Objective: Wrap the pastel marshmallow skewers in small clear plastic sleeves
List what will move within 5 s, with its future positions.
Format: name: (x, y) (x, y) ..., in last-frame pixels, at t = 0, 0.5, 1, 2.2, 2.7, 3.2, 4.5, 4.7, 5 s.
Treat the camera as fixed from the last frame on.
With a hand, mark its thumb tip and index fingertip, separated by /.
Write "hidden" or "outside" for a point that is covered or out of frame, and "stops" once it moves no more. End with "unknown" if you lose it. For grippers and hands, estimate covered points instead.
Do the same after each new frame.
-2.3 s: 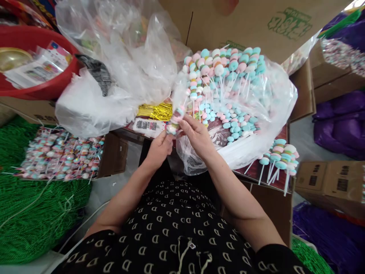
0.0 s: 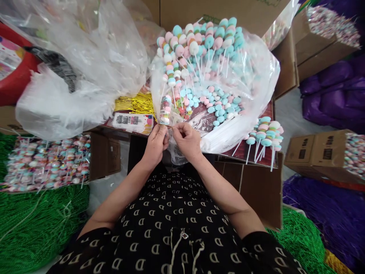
wrapped pastel marshmallow skewer: (165, 110) (169, 114) (177, 115) stops
gold twist tie: (169, 127) (171, 131) (174, 131) (178, 131) (177, 130) stops
left hand: (168, 122)/(167, 133) (170, 125)/(167, 136) (175, 128)/(174, 135) (180, 124)/(179, 137) (178, 124)/(173, 132) (177, 125)/(172, 131) (177, 126)/(173, 133) (177, 124)/(174, 132) (180, 124)/(177, 130)
right hand: (172, 128)/(173, 131) (172, 131)/(170, 133) (175, 130)/(175, 135) (181, 129)/(179, 135) (179, 130)/(178, 134) (179, 131)/(175, 129) (179, 131)/(174, 126) (178, 130)/(174, 127) (180, 127)/(178, 130)

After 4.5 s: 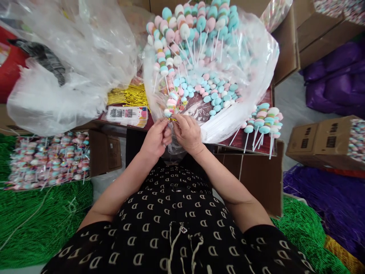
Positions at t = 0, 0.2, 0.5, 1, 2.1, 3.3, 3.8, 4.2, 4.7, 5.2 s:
wrapped pastel marshmallow skewer: (172, 104) (172, 102) (174, 104) (179, 103) (180, 130) (242, 165) (259, 162) hidden hidden hidden
clear printed plastic sleeve: hidden hidden hidden hidden hidden hidden (126, 114) (130, 117) (180, 124) (201, 129)
left hand: (171, 116)/(167, 123) (171, 114)/(168, 122) (174, 114)/(171, 120) (178, 120)/(174, 103) (185, 121)/(188, 121) (208, 159)/(226, 164) (145, 117)/(148, 113) (136, 111)/(134, 111) (171, 118)/(171, 118) (196, 133)/(192, 126)
right hand: (173, 122)/(168, 117) (172, 120)/(169, 119) (174, 118)/(173, 121) (173, 119)/(177, 125) (190, 117)/(191, 120) (244, 179)/(241, 168) (273, 171)/(280, 173) unknown

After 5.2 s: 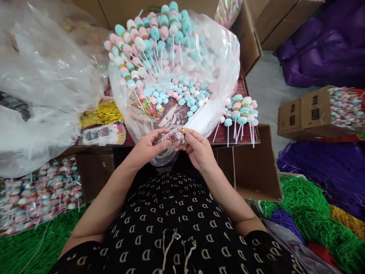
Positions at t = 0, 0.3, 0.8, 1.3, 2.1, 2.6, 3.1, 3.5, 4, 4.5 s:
pastel marshmallow skewer: hidden hidden hidden hidden hidden (234, 111) (234, 111) (211, 117) (198, 134) (202, 137)
clear printed plastic sleeve: (173, 138) (176, 140) (180, 138) (185, 145) (196, 145) (195, 133) (179, 124) (168, 129) (166, 133) (171, 135)
left hand: (171, 141)/(169, 134) (176, 143)/(167, 148) (174, 141)/(170, 149) (176, 142)/(168, 148) (185, 142)/(182, 146) (182, 129)/(177, 135) (170, 127)/(167, 131) (159, 126)/(156, 135) (157, 130)/(155, 138) (159, 134)/(164, 133)
right hand: (185, 133)/(178, 131) (182, 140)/(183, 124) (184, 139)/(184, 124) (191, 137)/(191, 146) (207, 132)/(202, 148) (233, 126)/(232, 124) (236, 125)/(230, 126) (230, 136)/(224, 136) (225, 142)/(218, 142) (233, 142)/(226, 142)

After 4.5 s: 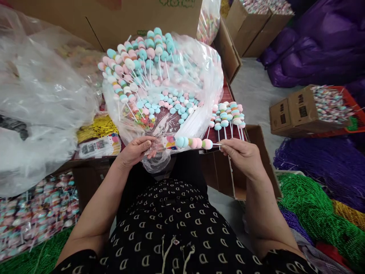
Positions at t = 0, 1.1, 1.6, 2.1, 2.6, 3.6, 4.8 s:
pastel marshmallow skewer: (193, 143) (177, 119) (189, 145) (189, 149) (183, 152) (167, 138) (156, 136)
clear printed plastic sleeve: (161, 143) (165, 147) (158, 145) (165, 148) (169, 152) (159, 133) (155, 135)
left hand: (151, 143)/(157, 141) (156, 149)/(161, 144) (145, 146)/(152, 147) (150, 150)/(158, 147) (158, 151)/(167, 147) (164, 129)/(166, 132) (161, 127)/(162, 132)
right hand: (221, 146)/(216, 145) (196, 148)/(192, 151) (209, 153)/(203, 156) (213, 151)/(210, 155) (210, 155)/(208, 155) (186, 155)/(183, 157) (171, 154)/(166, 158)

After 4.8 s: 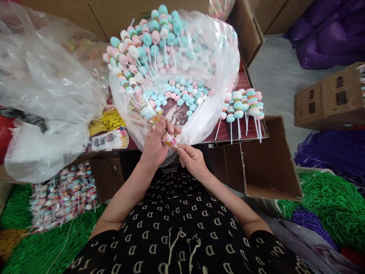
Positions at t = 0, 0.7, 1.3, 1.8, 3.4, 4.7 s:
pastel marshmallow skewer: (161, 129) (161, 115) (157, 115) (154, 117) (110, 132) (98, 127)
clear printed plastic sleeve: (160, 128) (161, 115) (158, 116) (155, 119) (110, 132) (99, 128)
left hand: (166, 119)/(168, 124) (177, 135)/(174, 144) (166, 133)/(170, 137) (174, 127)/(177, 124) (112, 141)/(120, 148) (110, 131)/(114, 142)
right hand: (177, 149)/(173, 152) (180, 146)/(175, 147) (177, 146)/(170, 135) (173, 148)/(166, 144) (116, 130)/(116, 131) (123, 112)/(129, 119)

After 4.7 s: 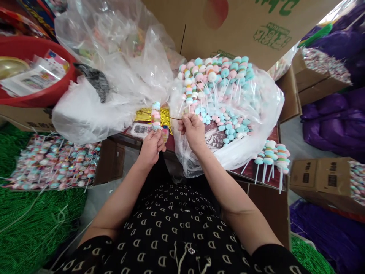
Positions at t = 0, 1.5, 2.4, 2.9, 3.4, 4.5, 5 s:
pastel marshmallow skewer: (156, 116) (183, 126) (189, 127) (197, 131) (201, 131) (195, 128) (197, 127)
clear printed plastic sleeve: (156, 118) (183, 126) (189, 127) (198, 129) (201, 130) (196, 127) (198, 126)
gold twist tie: (176, 119) (182, 139) (189, 139) (191, 140) (192, 141) (188, 141) (188, 141)
left hand: (165, 125)/(160, 135) (187, 135)/(181, 143) (186, 139)/(187, 147) (195, 144)/(192, 146) unknown
right hand: (182, 114)/(182, 121) (184, 141)/(180, 141) (194, 140)/(191, 143) (196, 145)/(192, 145) (197, 143)/(193, 143) (191, 143)/(189, 145) (191, 143)/(190, 146)

